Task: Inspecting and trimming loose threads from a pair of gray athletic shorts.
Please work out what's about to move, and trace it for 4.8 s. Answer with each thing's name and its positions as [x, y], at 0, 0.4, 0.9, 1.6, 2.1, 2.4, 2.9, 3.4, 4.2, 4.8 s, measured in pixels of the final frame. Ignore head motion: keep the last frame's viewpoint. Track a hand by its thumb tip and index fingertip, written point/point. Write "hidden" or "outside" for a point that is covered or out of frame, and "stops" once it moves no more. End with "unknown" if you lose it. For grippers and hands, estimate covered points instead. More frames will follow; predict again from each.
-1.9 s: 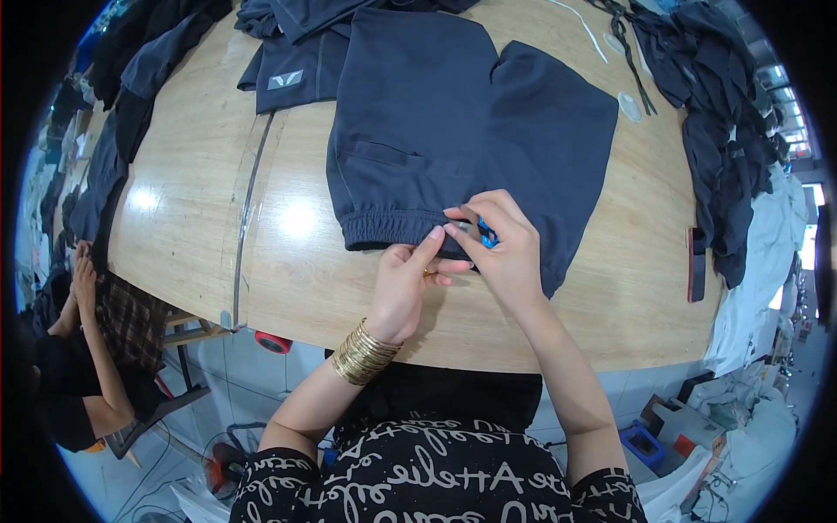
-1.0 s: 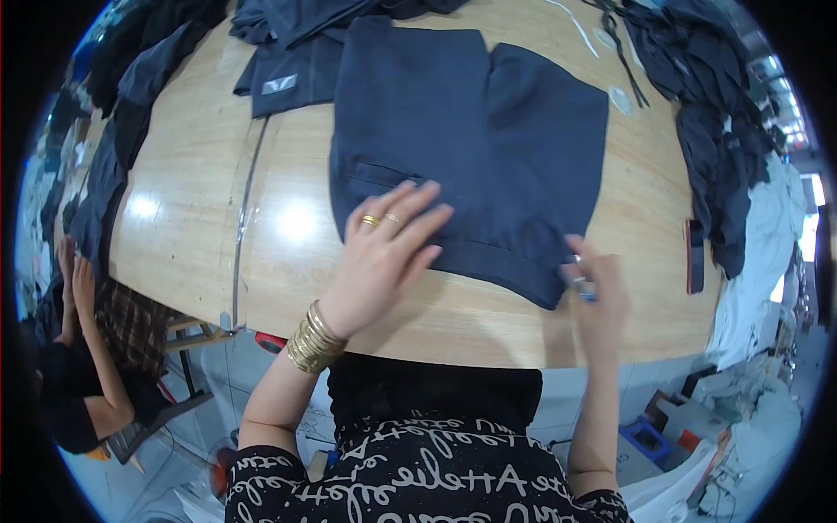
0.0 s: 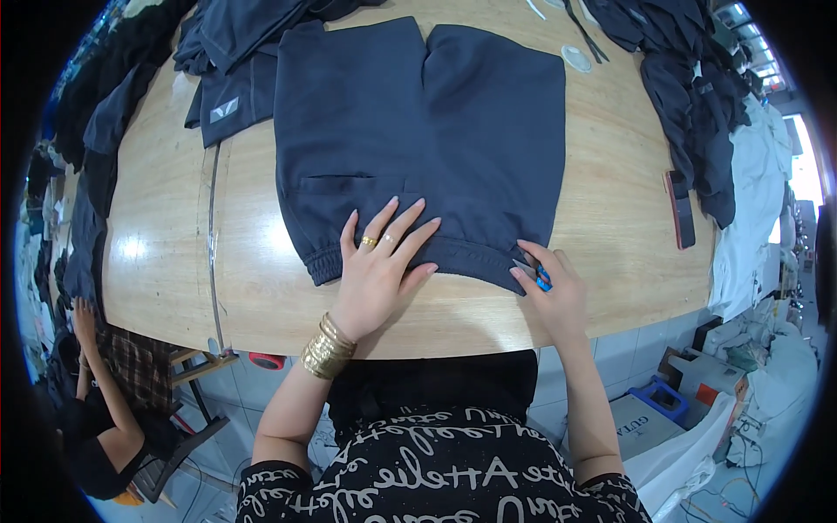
gray athletic shorts: [421, 160] [425, 162] [427, 162] [421, 162] [422, 161] [438, 174] [480, 259] [483, 267] [476, 254] [464, 254]
blue thread snips: [538, 275] [536, 289] [540, 302] [525, 223] [523, 220] [588, 227] [681, 281] [680, 281] [643, 335] [646, 334]
left hand: [430, 266]/[436, 224] [427, 271]/[413, 244] [362, 280]/[370, 240] [355, 209]/[346, 219] [359, 211]/[346, 224] [372, 219]/[368, 227] [332, 242]/[349, 260] [334, 256]/[351, 273] [309, 299]/[309, 331] [294, 303]/[302, 332]
right hand: [516, 273]/[525, 243] [522, 280]/[529, 255] [524, 281]/[539, 259] [515, 218]/[524, 229] [513, 215]/[524, 226] [563, 218]/[557, 230] [664, 254]/[650, 265] [662, 254]/[647, 265] [622, 299]/[628, 304] [628, 308]/[633, 307]

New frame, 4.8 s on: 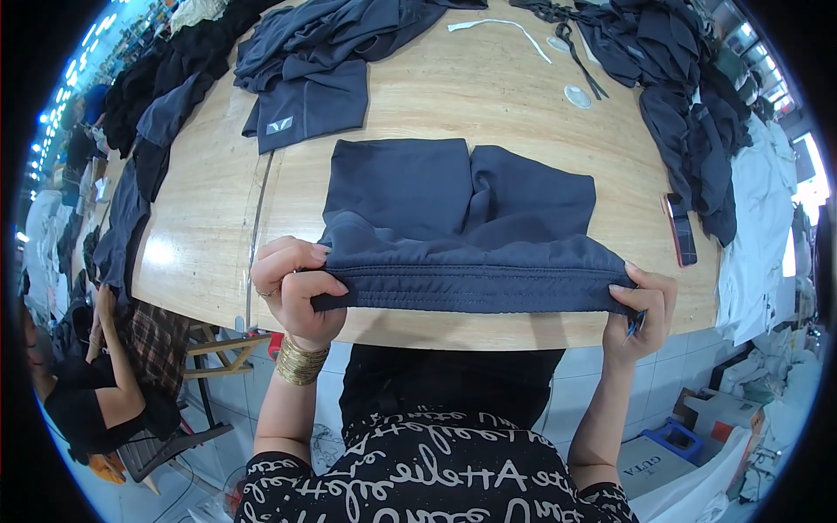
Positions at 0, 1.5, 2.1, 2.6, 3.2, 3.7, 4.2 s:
blue thread snips: [636, 320] [589, 303] [597, 313] [611, 298] [605, 292] [604, 312] [537, 323]
left hand: [329, 264]/[332, 284] [465, 385]/[482, 357] [453, 276]/[467, 288] [411, 270]/[438, 258] [450, 285]/[466, 274] [467, 294]/[472, 268] [465, 302]/[469, 274]
right hand: [618, 299]/[619, 292] [565, 287]/[588, 273] [578, 308]/[589, 288] [601, 294]/[607, 275] [595, 287]/[603, 266] [577, 320]/[583, 294] [523, 324]/[508, 338]

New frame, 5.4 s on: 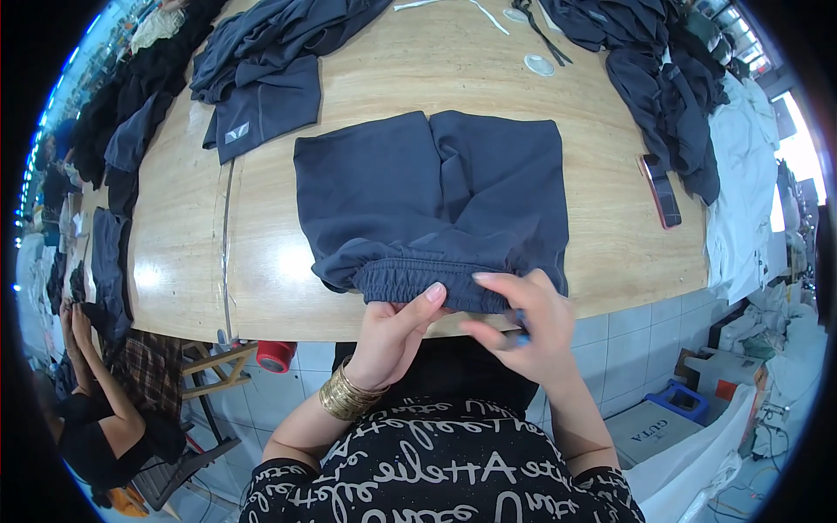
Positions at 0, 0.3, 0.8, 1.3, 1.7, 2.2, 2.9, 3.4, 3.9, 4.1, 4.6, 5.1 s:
gray athletic shorts: [434, 213] [436, 216] [437, 227] [435, 222] [467, 203] [483, 203] [402, 210] [324, 217] [312, 201] [301, 203] [299, 197] [311, 203]
blue thread snips: [519, 327] [533, 270] [541, 250] [524, 263] [480, 307] [454, 289] [462, 200] [566, 136] stops
left hand: [430, 288]/[441, 261] [447, 320]/[459, 280] [442, 276]/[445, 279] [455, 293]/[448, 284] [413, 255]/[413, 249] [404, 262]/[400, 226] [257, 204]/[289, 188] [345, 188]/[345, 181] [327, 166]/[350, 167] [320, 176]/[342, 175] [333, 203]/[349, 198] [325, 200]/[338, 193]
right hand: [480, 308]/[485, 281] [499, 284]/[501, 276] [511, 262]/[505, 276] [484, 280]/[487, 270] [436, 279]/[448, 268] [400, 276]/[397, 260] [426, 181]/[418, 179] [557, 100]/[563, 92] [498, 28]/[502, 23] [341, 108]/[334, 111] [324, 165]/[342, 176] [510, 9]/[501, 5]

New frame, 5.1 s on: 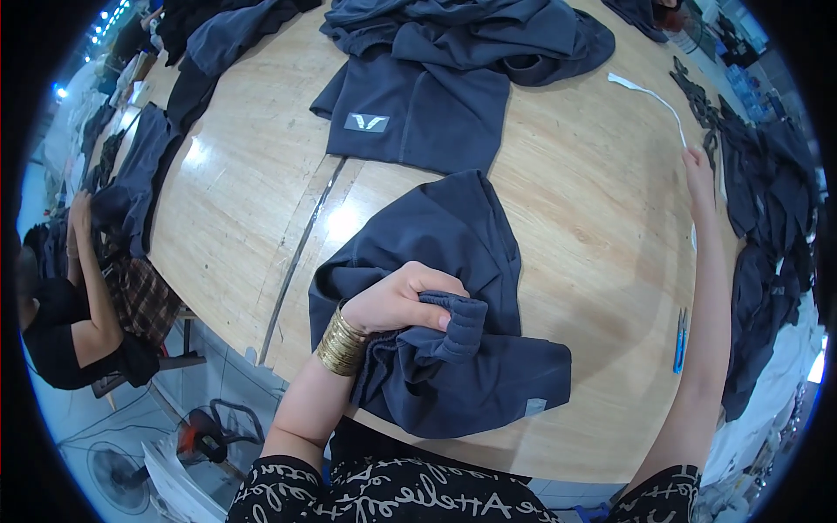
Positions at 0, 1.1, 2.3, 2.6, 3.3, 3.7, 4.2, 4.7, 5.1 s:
gray athletic shorts: [429, 311] [393, 333] [387, 343] [383, 344] [395, 340] [393, 348] [388, 350] stops
narrow white strip: [660, 101] [564, 138] stops
left hand: [453, 327]/[466, 314] [348, 328]/[360, 350] [339, 334]/[340, 308] [339, 337]/[337, 308] [400, 352]/[413, 325] [394, 338]/[408, 316] [376, 333]/[386, 313] [355, 311]/[361, 296] [353, 304]/[357, 286]
right hand: [688, 144]/[687, 139] [525, 220]/[518, 199] [428, 361]/[428, 329] [428, 361]/[428, 326] [443, 351]/[438, 331] [430, 330]/[425, 314] [424, 325]/[416, 313] [425, 318]/[418, 313] [424, 322]/[423, 311]

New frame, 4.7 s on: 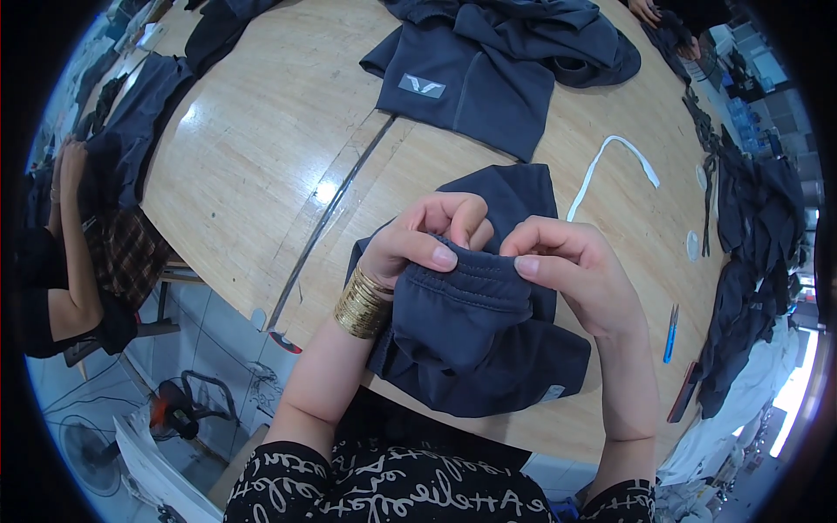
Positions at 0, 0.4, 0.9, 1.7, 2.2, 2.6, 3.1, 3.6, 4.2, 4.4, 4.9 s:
gray athletic shorts: [473, 303] [471, 306] [468, 306] [471, 312] [478, 327] [480, 372] [487, 417] [515, 425] [523, 494] outside outside
left hand: [448, 258]/[448, 246] [447, 250]/[443, 235] [446, 253]/[442, 238] [455, 258]/[451, 240] [504, 312]/[491, 298] [483, 341]/[480, 338] [487, 394]/[482, 388] [498, 412]/[486, 408] [483, 494]/[471, 460] outside/[469, 493] outside
right hand: [520, 271]/[508, 266] [515, 275]/[512, 265] [512, 278]/[510, 268] [508, 290]/[506, 279] [523, 310]/[525, 299] [529, 365]/[524, 349] [527, 410]/[530, 396] [539, 412]/[548, 406] [591, 500]/[615, 471] [628, 521]/[656, 500] outside

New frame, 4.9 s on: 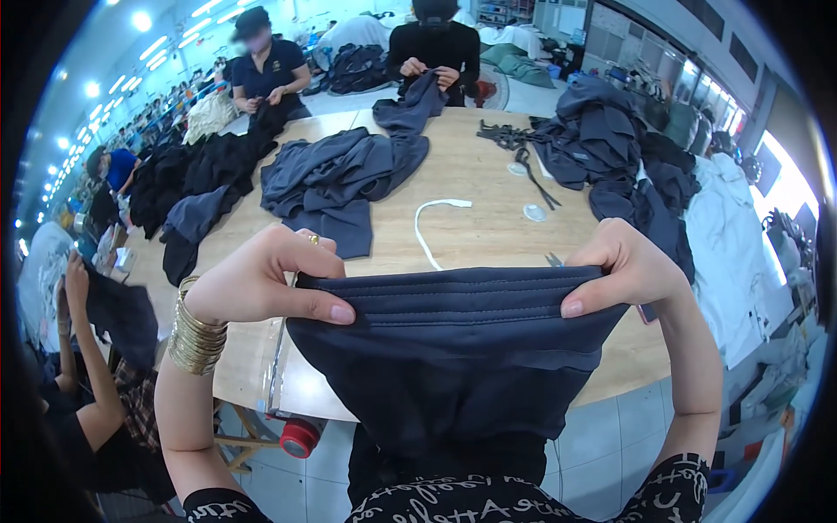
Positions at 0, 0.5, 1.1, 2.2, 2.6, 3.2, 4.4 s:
gray athletic shorts: [451, 350] [487, 364] [479, 372] [465, 367] [467, 367] [482, 375] [467, 372]
left hand: [350, 322]/[317, 300] [378, 328]/[349, 305] [393, 357]/[405, 380] [397, 367]/[394, 385] [399, 366]/[396, 382] [462, 391]/[480, 357] [430, 343]/[439, 315]
right hand: [560, 309]/[603, 302] [603, 330]/[634, 323] [556, 353]/[561, 369] [539, 366]/[539, 370] [535, 366]/[540, 371] [528, 368]/[519, 364] [489, 361]/[494, 351]

